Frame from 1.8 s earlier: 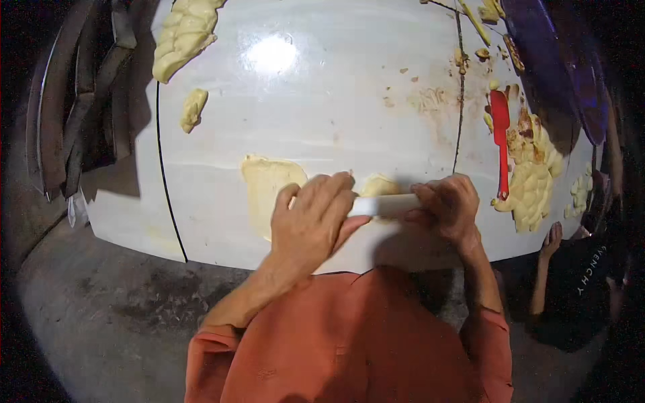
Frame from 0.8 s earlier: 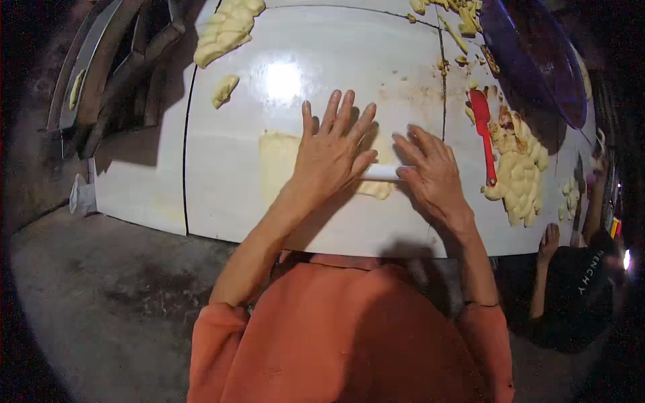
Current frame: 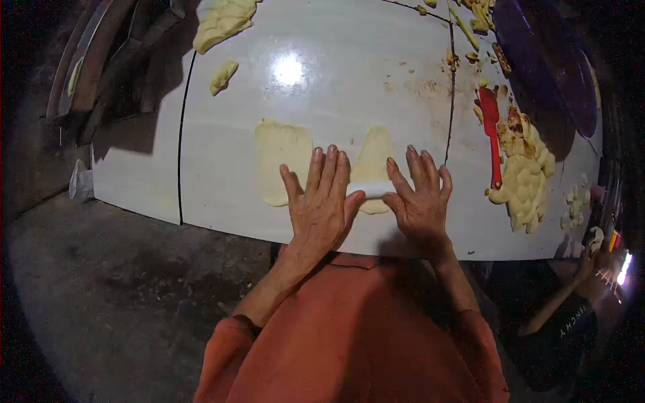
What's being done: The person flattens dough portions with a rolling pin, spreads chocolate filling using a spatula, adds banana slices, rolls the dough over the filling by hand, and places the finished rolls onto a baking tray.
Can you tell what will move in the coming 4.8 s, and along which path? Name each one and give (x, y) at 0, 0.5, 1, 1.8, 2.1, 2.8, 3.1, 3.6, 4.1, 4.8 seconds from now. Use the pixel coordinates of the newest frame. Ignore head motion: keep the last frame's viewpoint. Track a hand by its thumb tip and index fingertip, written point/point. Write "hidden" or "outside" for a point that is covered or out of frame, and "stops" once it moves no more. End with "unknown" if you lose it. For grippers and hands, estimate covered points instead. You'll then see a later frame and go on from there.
white rolling pin: (369, 189) (373, 140) (375, 116) (374, 205) (449, 127) (411, 127) stops
red spatula: (493, 133) (493, 133) (493, 133) (493, 133) (493, 133) (493, 133) (493, 133) (494, 136) (479, 162) (466, 90)
left hand: (361, 189)/(343, 151) (351, 92)/(341, 58) (366, 93)/(367, 56) (356, 214)/(347, 168) (387, 167)/(376, 119) (295, 171)/(278, 127) (300, 172)/(283, 124) (308, 162)/(290, 117) (293, 166)/(265, 125) (305, 170)/(293, 136)
right hand: (384, 195)/(390, 161) (397, 96)/(417, 67) (398, 139)/(401, 112) (400, 213)/(406, 188) (421, 156)/(442, 126) (283, 179)/(289, 127) (290, 165)/(301, 119) (495, 143)/(505, 138) (478, 165)/(477, 164) (465, 93)/(466, 94)

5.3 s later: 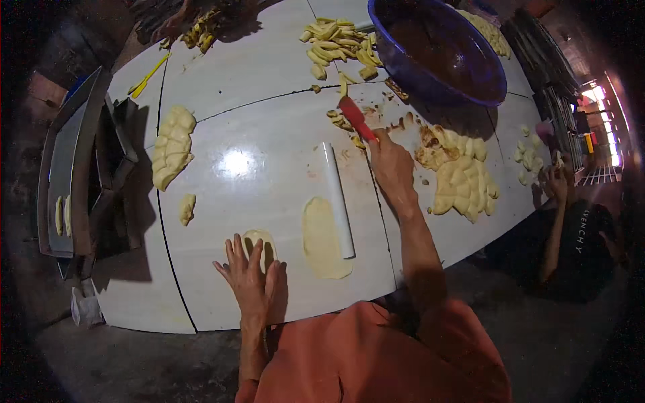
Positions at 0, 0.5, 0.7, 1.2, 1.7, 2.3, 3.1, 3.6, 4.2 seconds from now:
white rolling pin: (339, 199) (339, 199) (339, 199) (339, 199) (339, 199) (339, 199) (339, 199) (339, 199) (344, 175)
red spatula: (367, 133) (399, 129) (393, 135) (409, 104) (429, 127) (409, 157) (369, 260) (399, 236) (402, 214)
left hand: (274, 262)/(258, 240) (271, 263)/(256, 242) (267, 267)/(252, 247) (264, 281)/(248, 264) (264, 276)/(252, 257) (234, 301)/(210, 291) (238, 294)/(210, 286) (309, 283)/(299, 270) (351, 212)/(327, 215)
right hand: (378, 140)/(381, 136) (404, 134)/(409, 137) (397, 135)/(402, 138) (411, 107)/(418, 110) (430, 133)/(433, 136) (411, 160)/(418, 168) (378, 262)/(384, 267) (405, 246)/(410, 246) (407, 220)/(412, 220)

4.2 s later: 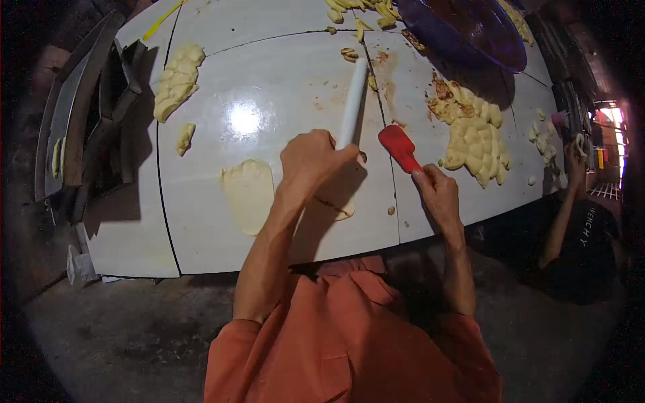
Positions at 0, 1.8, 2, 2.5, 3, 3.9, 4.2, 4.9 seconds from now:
white rolling pin: (352, 109) (365, 76) stops
red spatula: (409, 164) (377, 191) (418, 129) (455, 34) (461, 40) (367, 180) (364, 187) (379, 178)
left hand: (356, 150)/(330, 154) (324, 210)/(290, 166) (323, 220)/(298, 184) (318, 248)/(313, 228) (319, 250)/(312, 230) (328, 240)/(325, 217) stops
right hand: (414, 171)/(420, 174) (384, 195)/(391, 189) (424, 137)/(425, 127) (457, 33)/(463, 31) (461, 36)/(474, 47) (373, 179)/(379, 175) (372, 185)/(377, 178) (383, 179)/(384, 170)

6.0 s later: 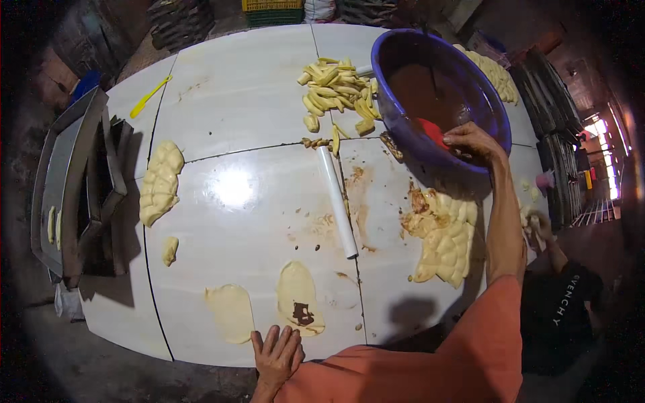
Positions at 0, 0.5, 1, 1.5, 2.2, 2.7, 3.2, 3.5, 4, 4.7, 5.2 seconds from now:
red spatula: (441, 140) (452, 147) (304, 295) (285, 317) (345, 313) (358, 303) (398, 266) (476, 158) (444, 196) hidden hidden
left hand: (297, 347)/(294, 333) (300, 345)/(297, 329) (256, 342)/(245, 329) (263, 347)/(250, 327) (266, 351)/(253, 322) (255, 347)/(247, 330) (248, 345)/(245, 336) (248, 345)/(244, 335) (244, 345)/(240, 337) stops
right hand: (443, 138)/(446, 144) (450, 142)/(451, 151) (299, 303)/(298, 292) (274, 330)/(282, 322) (334, 324)/(342, 316) (351, 315)/(357, 307) (394, 274)/(395, 270) (476, 169)/(479, 160) (447, 201)/(452, 195) (349, 128)/(354, 125) (354, 127)/(359, 127)

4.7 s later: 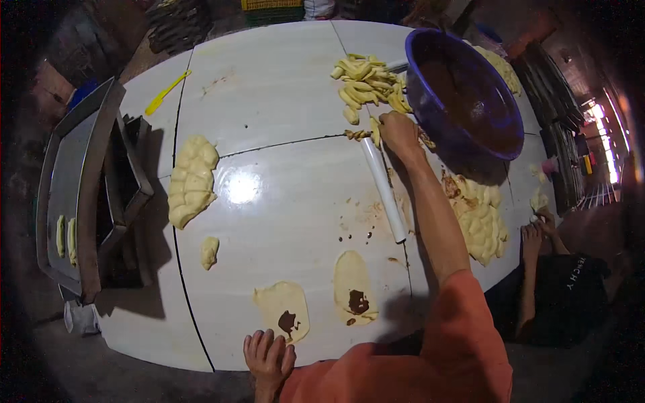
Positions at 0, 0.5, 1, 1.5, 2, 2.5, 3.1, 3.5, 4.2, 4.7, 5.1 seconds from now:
long oval dough piece: (354, 288) (354, 288) (354, 288) (354, 288) (354, 288) (354, 288) (354, 288) (351, 285) (353, 283) (351, 279) (352, 272)
banana slice: hidden hidden (376, 94) (391, 146) (352, 301) (358, 306) (357, 301) (359, 300) hidden hidden hidden
left hand: (288, 347)/(279, 338) (288, 346)/(280, 337) (287, 348)/(280, 336) (285, 345)/(279, 336) (284, 340)/(280, 332) (339, 328)/(339, 322) (343, 315)/(341, 309) (349, 320)/(349, 313) (341, 308)/(342, 297) (340, 299)/(338, 291) (335, 290)/(334, 282)
right hand: (378, 121)/(382, 117) (384, 119)/(387, 119) (374, 96)/(376, 91) (398, 142)/(398, 143) (368, 298)/(366, 292) (375, 305)/(371, 295) (370, 304)/(369, 295) (374, 308)/(373, 301) (369, 298)/(369, 287) (368, 288)/(369, 279) (369, 273)/(367, 264)

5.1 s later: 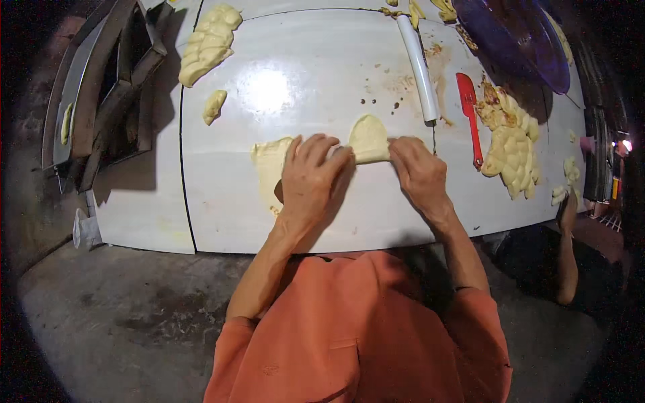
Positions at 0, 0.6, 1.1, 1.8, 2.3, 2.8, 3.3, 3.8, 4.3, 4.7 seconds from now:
long oval dough piece: (370, 143) (369, 138) (370, 126) (376, 137) (375, 151) stops
banana slice: hidden hidden hidden hidden (429, 22) (428, 15) (296, 184) (310, 192) (300, 189) (295, 194)
left hand: (348, 164)/(348, 153) (351, 152)/(352, 140) (353, 133)/(355, 118) (363, 144)/(360, 136) (306, 174)/(300, 155) (247, 206)/(242, 199) (293, 196)/(286, 179) (299, 200)/(298, 190) (290, 196)/(290, 185) (278, 203)/(282, 190)
right hand: (389, 155)/(389, 143) (381, 153)/(382, 135) (386, 132)/(384, 115) (392, 137)/(390, 125) (421, 20)/(428, 17) (417, 16)/(424, 17) (302, 184)/(303, 178) (316, 197)/(324, 189) (406, 126)/(404, 118) (454, 88)/(457, 83)

